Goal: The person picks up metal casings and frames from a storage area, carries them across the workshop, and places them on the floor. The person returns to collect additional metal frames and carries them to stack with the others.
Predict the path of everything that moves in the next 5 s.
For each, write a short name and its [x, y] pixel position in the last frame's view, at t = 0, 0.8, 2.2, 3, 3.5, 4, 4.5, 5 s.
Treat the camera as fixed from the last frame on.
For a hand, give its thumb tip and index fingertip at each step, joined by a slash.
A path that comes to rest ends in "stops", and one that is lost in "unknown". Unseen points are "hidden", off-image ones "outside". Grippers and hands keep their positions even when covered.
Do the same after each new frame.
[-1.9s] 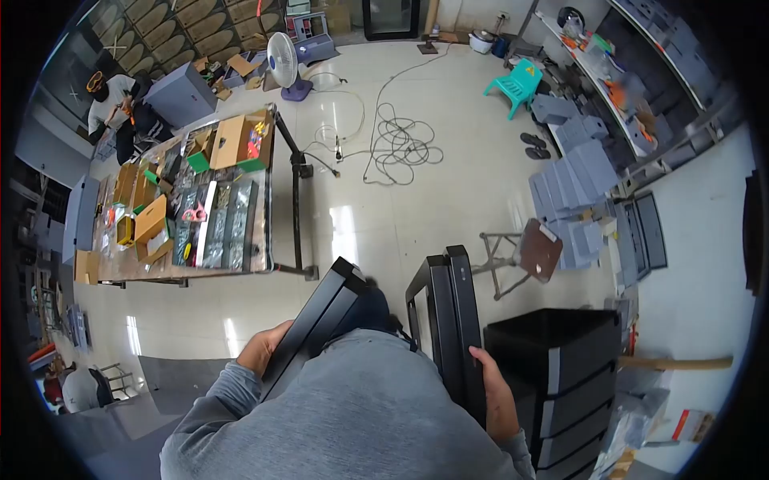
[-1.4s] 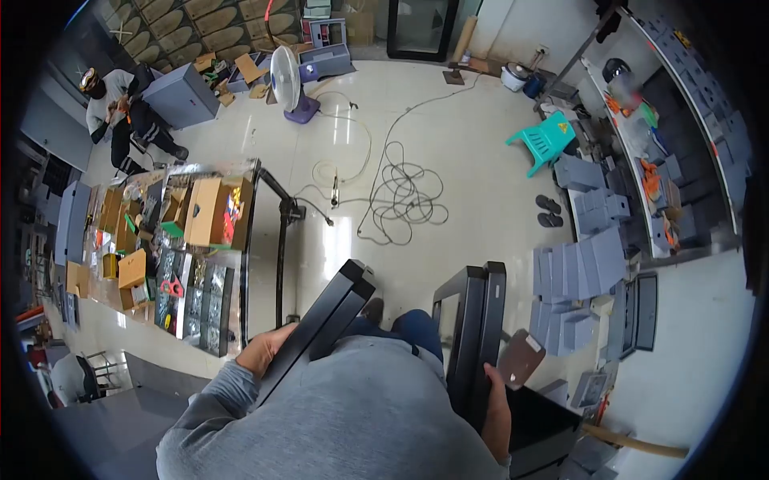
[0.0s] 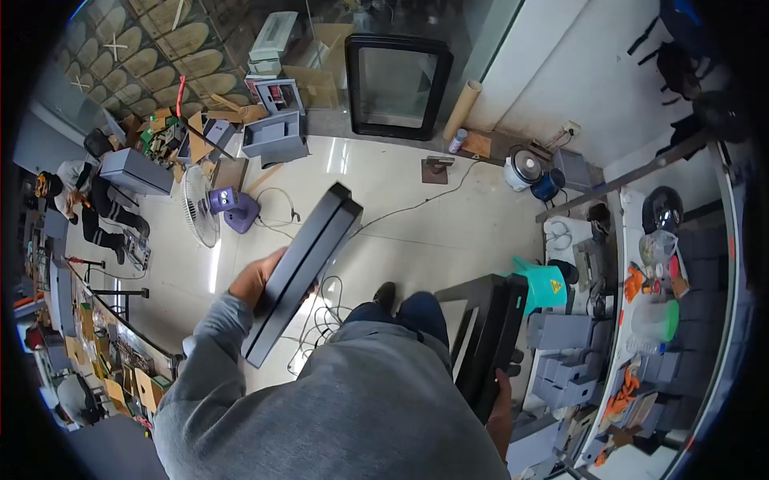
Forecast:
pair of black metal frames: [303, 274] [345, 121] [391, 70] stops
pair of black metal frames: [483, 336] [512, 179] [489, 124] [495, 161] [485, 129] [479, 106] [482, 127] [479, 109]
left hand: [303, 253]/[317, 274] [335, 85]/[359, 92] [369, 48]/[380, 44] [374, 50]/[383, 48] [370, 50]/[386, 56] [383, 45]/[393, 52] [384, 40]/[393, 52] [416, 62]/[412, 79]
right hand: [500, 371]/[483, 367] [540, 199]/[523, 206] [513, 127]/[504, 146] [517, 181]/[507, 196] [509, 136]/[497, 151] [498, 106]/[485, 116] [501, 130]/[493, 146] [490, 112]/[476, 123]

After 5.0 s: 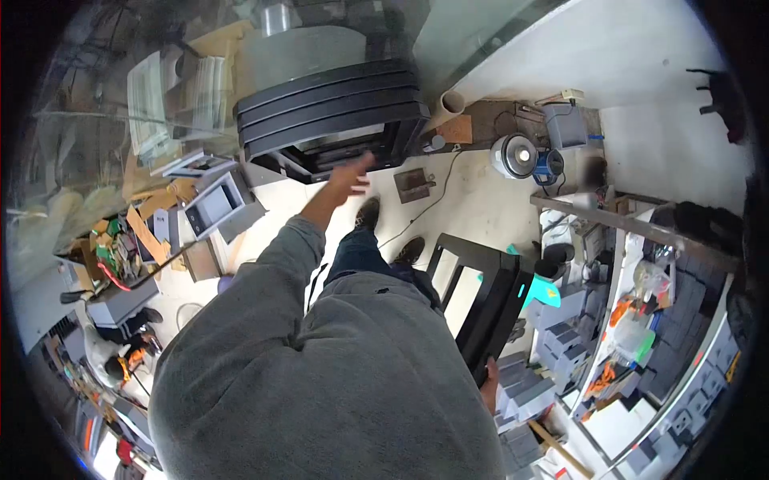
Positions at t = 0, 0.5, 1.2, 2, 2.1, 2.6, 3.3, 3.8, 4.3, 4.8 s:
pair of black metal frames: [481, 300] [476, 286] [486, 295] [479, 281] [480, 281] [478, 284] [471, 288] [472, 289] [478, 294] [482, 290]
left hand: [364, 156]/[363, 166] [358, 219]/[338, 213] [333, 222]/[318, 218] [320, 208]/[307, 201] [314, 208]/[302, 202] [310, 218]/[297, 211] [311, 208]/[299, 201] [293, 230]/[282, 222] [298, 223]/[287, 215] [299, 222]/[288, 213]
right hand: [492, 360]/[475, 351] [494, 339]/[474, 329] [493, 346]/[474, 335] [495, 336]/[479, 327] [494, 334]/[478, 324] [494, 337]/[475, 327] [490, 338]/[470, 331] [480, 340]/[462, 331] [482, 346]/[463, 335] [487, 342]/[471, 329]

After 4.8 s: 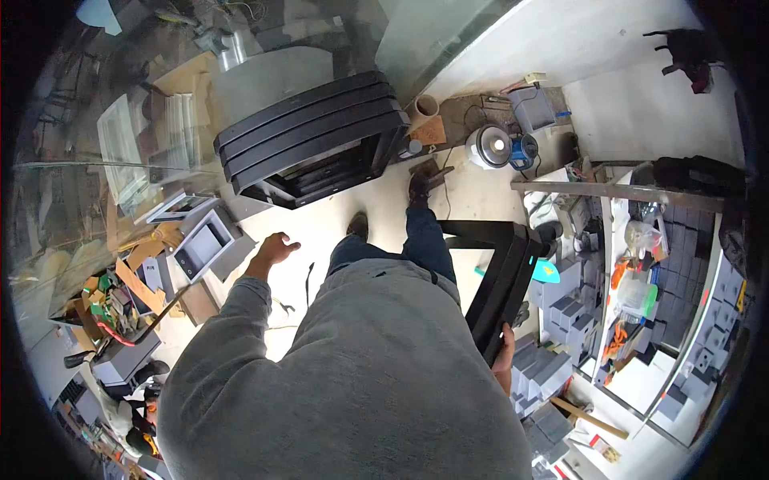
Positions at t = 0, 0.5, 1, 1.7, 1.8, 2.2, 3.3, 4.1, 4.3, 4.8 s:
pair of black metal frames: [493, 278] [489, 268] [486, 293] [468, 306] [449, 300] [379, 318] [319, 204] [299, 187] stops
left hand: [299, 247]/[286, 240] [302, 267]/[287, 263] [373, 314]/[354, 304] [346, 355]/[334, 335] [353, 377]/[334, 341] [339, 390]/[292, 338] [268, 246]/[248, 207] [250, 230]/[224, 209] stops
right hand: [508, 325]/[489, 317] [515, 307]/[501, 306] [522, 306]/[506, 304] [529, 274]/[507, 264] [515, 265]/[491, 250] [449, 253]/[419, 236] [361, 179]/[340, 169] [326, 167]/[312, 165] [327, 167]/[314, 165] [310, 177]/[304, 177]

